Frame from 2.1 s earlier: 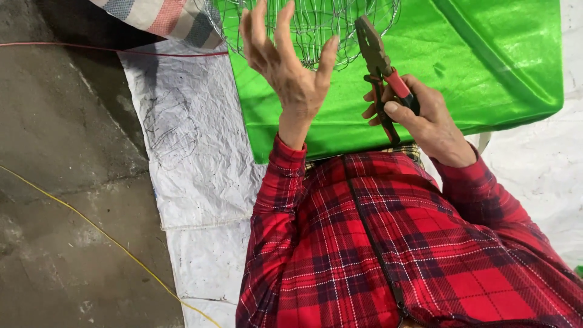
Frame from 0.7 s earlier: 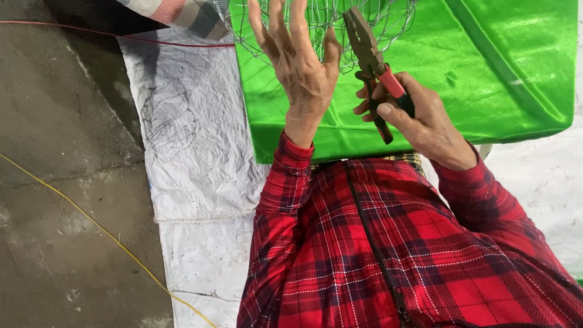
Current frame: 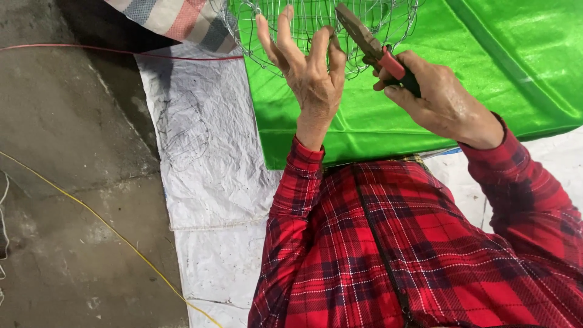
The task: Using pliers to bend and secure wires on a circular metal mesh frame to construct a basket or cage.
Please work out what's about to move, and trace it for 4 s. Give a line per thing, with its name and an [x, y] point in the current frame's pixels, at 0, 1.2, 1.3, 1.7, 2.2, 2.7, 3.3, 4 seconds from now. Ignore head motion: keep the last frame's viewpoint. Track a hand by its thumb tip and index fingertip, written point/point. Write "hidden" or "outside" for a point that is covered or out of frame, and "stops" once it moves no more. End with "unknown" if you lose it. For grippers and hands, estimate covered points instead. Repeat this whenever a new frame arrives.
red and black pliers: [380, 56] [372, 51] [372, 50] [376, 47] [373, 37] [375, 47] [372, 30] [368, 40]
left hand: [333, 42]/[332, 34] [329, 39]/[333, 34] [328, 39]/[332, 34] [330, 34]/[333, 33] [324, 31]/[328, 28] [325, 30]/[325, 27] [321, 36]/[326, 34] [319, 34]/[323, 31]
right hand: [388, 95]/[383, 75] [379, 79]/[384, 65] [380, 81]/[383, 64] [387, 69]/[396, 49] [398, 57]/[391, 37] [382, 79]/[377, 48] [387, 62]/[385, 37] [386, 56]/[380, 24]

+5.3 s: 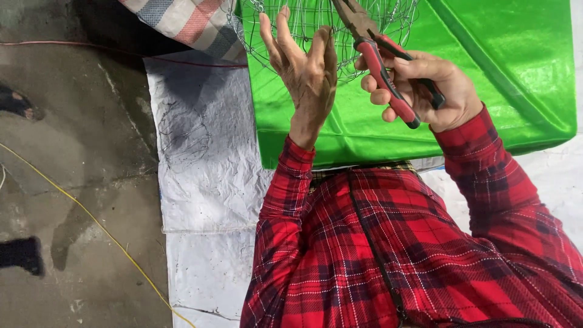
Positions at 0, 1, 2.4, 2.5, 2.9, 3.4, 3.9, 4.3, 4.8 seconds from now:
red and black pliers: [373, 44] [384, 81] [384, 58] [386, 59] [389, 56] [384, 60] [392, 43] [394, 43] [393, 38]
left hand: [332, 35]/[329, 30] [323, 46]/[329, 27] [334, 54]/[343, 39] [333, 54]/[342, 38] [330, 50]/[341, 37] [331, 43]/[340, 39] [335, 41]/[339, 36] [332, 40]/[338, 35] [336, 37]/[335, 37]
right hand: [401, 65]/[364, 60] [394, 108]/[379, 82] [415, 78]/[381, 64] [417, 78]/[384, 66] [416, 64]/[393, 68] [409, 75]/[384, 71] [424, 52]/[389, 49] [426, 50]/[390, 50] [428, 44]/[390, 47]

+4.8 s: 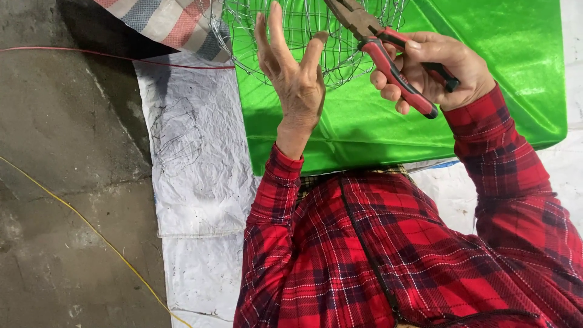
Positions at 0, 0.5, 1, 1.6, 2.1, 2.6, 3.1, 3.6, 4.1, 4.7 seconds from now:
red and black pliers: [378, 41] [378, 38] [374, 37] [373, 39] [367, 38] [381, 43] [380, 39] [367, 42] [367, 52] [375, 106]
round wire mesh basket: [308, 26] [308, 26] [308, 26] [308, 27] [309, 29] [308, 31] [308, 31] [306, 31] [306, 35] [308, 48]
left hand: [324, 40]/[323, 41] [321, 39]/[322, 40] [321, 39]/[322, 40] [326, 41]/[323, 44] [330, 52]/[332, 39] [328, 49]/[331, 42] [320, 44]/[327, 39] [313, 44]/[322, 41] [308, 46]/[321, 34] [318, 70]/[320, 58]
right hand: [412, 47]/[376, 49] [409, 45]/[380, 50] [410, 43]/[376, 47] [408, 49]/[374, 48] [403, 41]/[374, 51] [420, 50]/[381, 52] [411, 44]/[385, 52] [385, 59]/[367, 54] [390, 72]/[375, 70] [395, 127]/[374, 118]

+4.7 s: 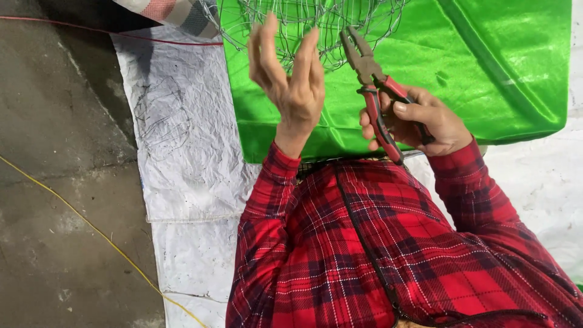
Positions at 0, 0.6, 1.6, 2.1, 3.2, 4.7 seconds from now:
red and black pliers: [375, 86] [368, 77] [370, 74] [376, 90] [374, 79] [364, 94]
round wire mesh basket: [304, 16] [311, 22] [312, 23] [308, 22] [311, 23] [321, 22]
left hand: [314, 43]/[318, 29] [333, 65]/[320, 44] [327, 56]/[327, 47] [325, 55]/[320, 36] [328, 59]/[326, 45] [317, 50]/[305, 37]
right hand: [396, 109]/[374, 98] [391, 99]/[365, 88] [379, 95]/[368, 92] [392, 109]/[371, 100] [394, 92]/[371, 88] [380, 116]/[356, 98]

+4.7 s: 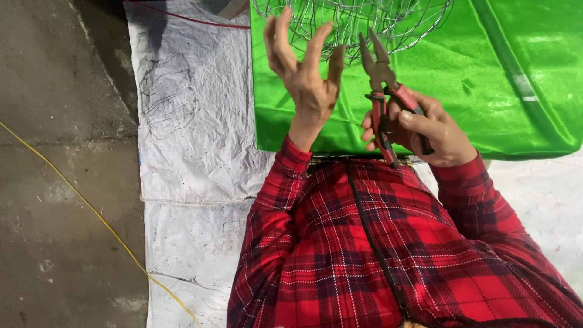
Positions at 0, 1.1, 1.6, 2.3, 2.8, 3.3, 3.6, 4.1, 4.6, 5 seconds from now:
red and black pliers: [385, 92] [381, 65] [381, 60] [385, 68] [384, 66] [392, 68] [387, 78] [380, 75] [378, 77] [382, 90]
left hand: [342, 42]/[332, 27] [350, 43]/[349, 31] [347, 37]/[340, 38] [351, 43]/[344, 41] [349, 40]/[342, 42] [355, 42]/[348, 35] [352, 42]/[345, 36] [353, 43]/[345, 41] [349, 44]/[342, 44] [348, 52]/[342, 37]
right hand: [400, 115]/[377, 95] [409, 77]/[379, 78] [397, 73]/[383, 75] [412, 80]/[383, 78] [400, 80]/[383, 80] [416, 86]/[386, 77] [411, 93]/[381, 80] [402, 92]/[374, 83] [390, 92]/[374, 89] [399, 108]/[380, 102]

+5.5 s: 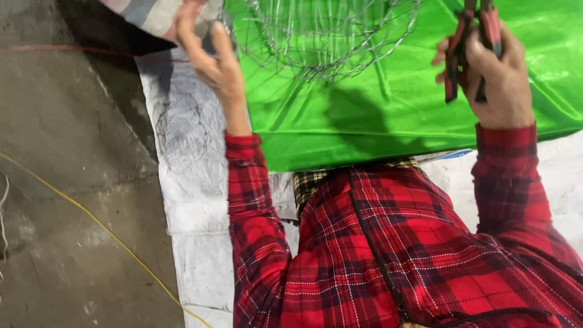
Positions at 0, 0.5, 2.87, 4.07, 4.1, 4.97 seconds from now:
red and black pliers: [474, 20] outside hidden [410, 80] [407, 81] [381, 63]
round wire mesh basket: [321, 22] [319, 12] [341, 3] [345, 13] [343, 13] [338, 19]
left hand: [219, 27]/[193, 8] outside [271, 36]/[268, 32] [347, 48]/[340, 38] [346, 48]/[340, 39] [345, 61]/[342, 57]
right hand: [469, 45]/[463, 20] outside unknown

